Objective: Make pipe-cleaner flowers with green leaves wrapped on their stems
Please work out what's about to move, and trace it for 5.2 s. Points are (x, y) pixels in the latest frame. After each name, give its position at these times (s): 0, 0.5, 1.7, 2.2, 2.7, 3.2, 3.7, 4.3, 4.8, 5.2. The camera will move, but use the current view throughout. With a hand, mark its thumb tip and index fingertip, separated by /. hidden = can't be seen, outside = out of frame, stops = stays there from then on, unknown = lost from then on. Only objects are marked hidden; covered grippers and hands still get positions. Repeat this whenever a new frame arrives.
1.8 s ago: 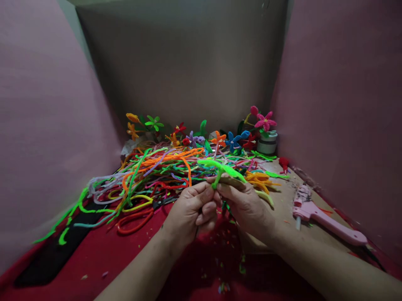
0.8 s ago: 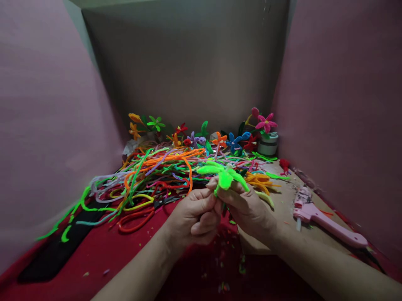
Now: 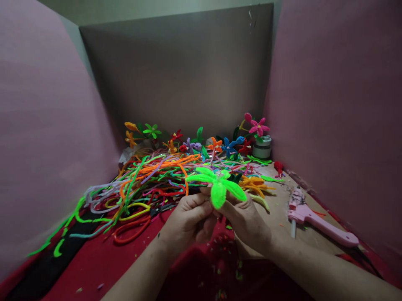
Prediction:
left hand: (215, 202)/(217, 217) (222, 204)/(219, 204) (211, 200)/(212, 211) (212, 194)/(209, 207) (212, 197)/(214, 203) (212, 196)/(211, 212) (209, 198)/(210, 208) (210, 195)/(210, 209) (211, 200)/(212, 211) (210, 199)/(209, 213)
right hand: (210, 199)/(212, 208) (216, 190)/(222, 213) (212, 193)/(208, 191) (212, 193)/(209, 196) (214, 192)/(211, 196) (209, 194)/(205, 190) (211, 195)/(212, 200) (210, 194)/(206, 191) (211, 198)/(213, 206) (210, 195)/(205, 189)

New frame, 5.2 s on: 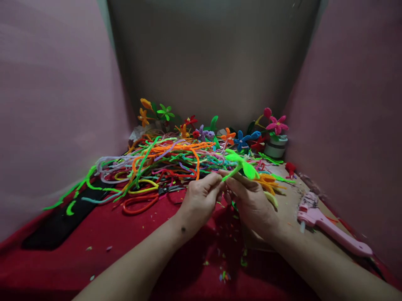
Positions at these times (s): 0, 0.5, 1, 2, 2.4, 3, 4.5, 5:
left hand: (225, 184)/(224, 197) (228, 186)/(230, 194) (228, 184)/(232, 191) (226, 180)/(225, 194) (226, 185)/(228, 193) (224, 181)/(226, 188) (226, 187)/(230, 191) (225, 181)/(226, 190)
right hand: (227, 180)/(221, 174) (230, 183)/(226, 177) (226, 183)/(222, 178) (225, 184)/(219, 176) (228, 184)/(224, 180) (227, 181)/(221, 176) (228, 180)/(229, 179) (227, 185)/(223, 179)

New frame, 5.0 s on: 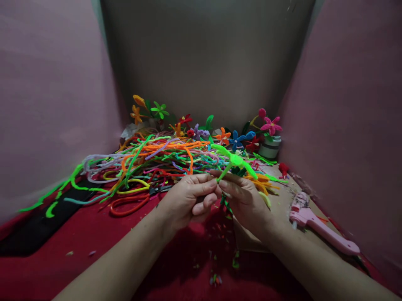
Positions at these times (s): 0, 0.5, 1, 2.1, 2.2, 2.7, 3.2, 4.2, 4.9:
left hand: (218, 181)/(219, 190) (213, 189)/(219, 189) (221, 185)/(218, 193) (222, 182)/(228, 189) (222, 186)/(224, 190) (215, 183)/(222, 183) (220, 186)/(220, 192) (219, 180)/(219, 190) (219, 186)/(219, 187)

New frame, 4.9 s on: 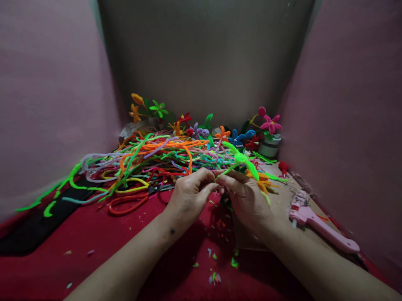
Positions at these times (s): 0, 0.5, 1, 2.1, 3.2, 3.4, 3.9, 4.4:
neon green pipe-cleaner flower: (238, 161) (239, 160) (236, 157) (243, 164) (248, 159) (242, 158) (238, 157) (244, 160)
left hand: (218, 184)/(218, 186) (217, 180)/(216, 188) (220, 180)/(215, 190) (219, 185)/(222, 190) (221, 190)/(224, 203) (225, 186)/(225, 199) (220, 183)/(219, 193) (222, 181)/(225, 196)
right hand: (223, 178)/(222, 175) (220, 177)/(215, 170) (221, 177)/(214, 170) (223, 176)/(222, 181) (228, 191)/(224, 184) (223, 180)/(222, 176) (220, 182)/(214, 173) (222, 181)/(220, 182)

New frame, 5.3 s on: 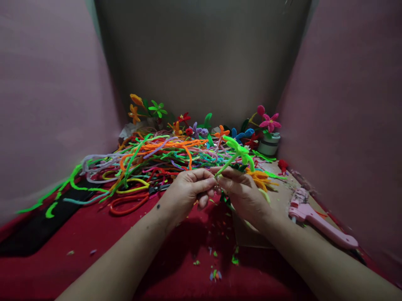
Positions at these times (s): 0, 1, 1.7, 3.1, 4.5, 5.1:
neon green pipe-cleaner flower: (237, 155) (244, 156) (246, 154) (248, 152) (250, 150) (244, 153)
left hand: (218, 181)/(214, 186) (222, 181)/(220, 183) (221, 188)/(223, 199) (219, 186)/(220, 192) (222, 192)/(228, 205) (224, 186)/(221, 187)

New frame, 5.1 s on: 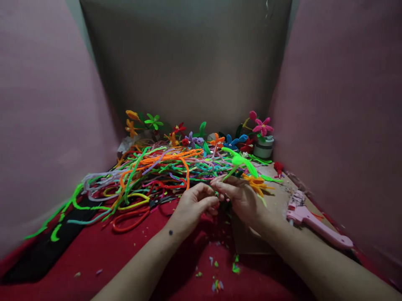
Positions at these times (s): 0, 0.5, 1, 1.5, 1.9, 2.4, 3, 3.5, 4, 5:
neon green pipe-cleaner flower: (237, 164) (237, 157) (236, 156) (241, 157) (269, 140) (274, 141) (250, 154) (244, 157) (240, 158) (236, 155)
left hand: (221, 197)/(218, 199) (216, 195)/(219, 203) (217, 196)/(221, 203) (221, 192)/(221, 198) (224, 185)/(221, 188) (227, 192)/(229, 192) (228, 181)/(224, 180) (226, 181)/(225, 184) (224, 185)/(223, 184) (227, 181)/(224, 184)
right hand: (216, 185)/(213, 188) (221, 186)/(211, 182) (225, 188)/(219, 184) (223, 183)/(221, 186) (244, 162)/(242, 165) (249, 163)/(248, 166) (230, 179)/(230, 182) (226, 178)/(228, 183) (223, 179)/(228, 186) (227, 177)/(229, 188)

